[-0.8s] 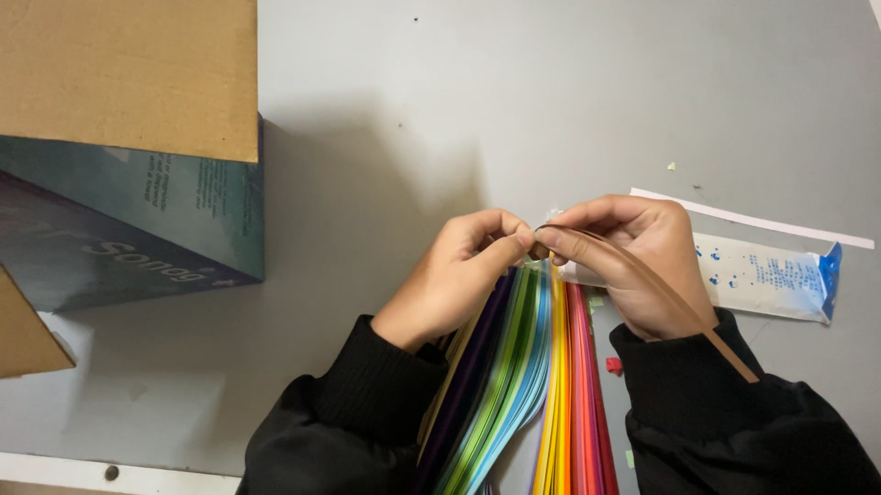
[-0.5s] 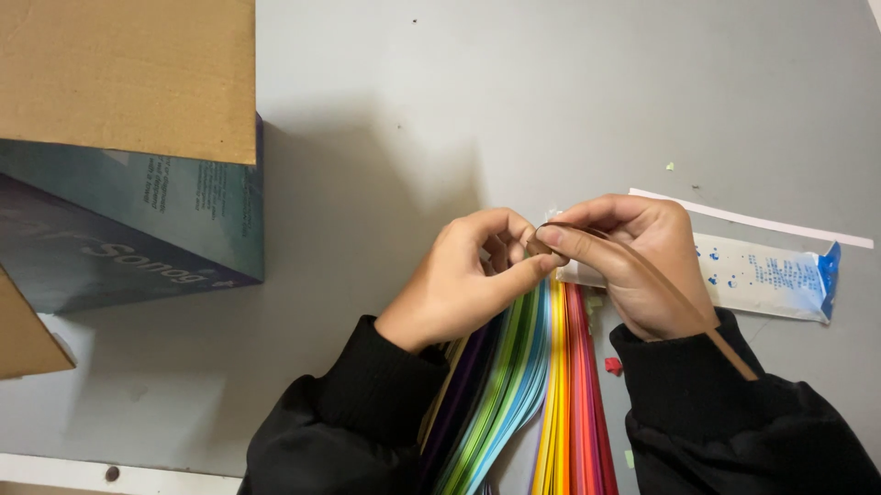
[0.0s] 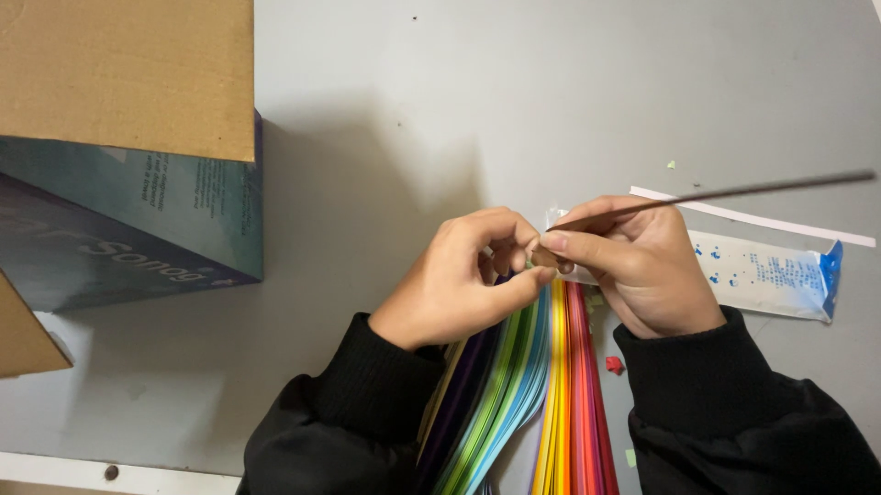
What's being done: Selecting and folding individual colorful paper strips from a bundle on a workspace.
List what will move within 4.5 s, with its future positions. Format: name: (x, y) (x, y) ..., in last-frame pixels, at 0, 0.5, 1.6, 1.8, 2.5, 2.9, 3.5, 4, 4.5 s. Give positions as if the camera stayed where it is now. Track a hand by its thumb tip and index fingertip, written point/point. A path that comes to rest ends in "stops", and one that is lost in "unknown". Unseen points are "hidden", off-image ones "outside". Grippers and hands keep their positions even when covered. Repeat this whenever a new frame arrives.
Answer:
brown paper strip: (684, 199) (670, 161) (634, 141) (602, 128) (495, 161) (501, 170) stops
left hand: (547, 269)/(530, 268) (537, 239)/(536, 252) (550, 262)/(544, 276) (545, 253)/(540, 264) (527, 221)/(523, 240) (516, 209)/(514, 228) (516, 205)/(511, 227) (522, 208)/(520, 227) (517, 206)/(511, 232)
right hand: (548, 243)/(553, 230) (551, 240)/(556, 229) (561, 226)/(570, 227) (561, 226)/(562, 213) (543, 240)/(539, 224) (530, 244)/(532, 217) (531, 240)/(529, 225) (529, 239)/(531, 231) (526, 245)/(526, 235)

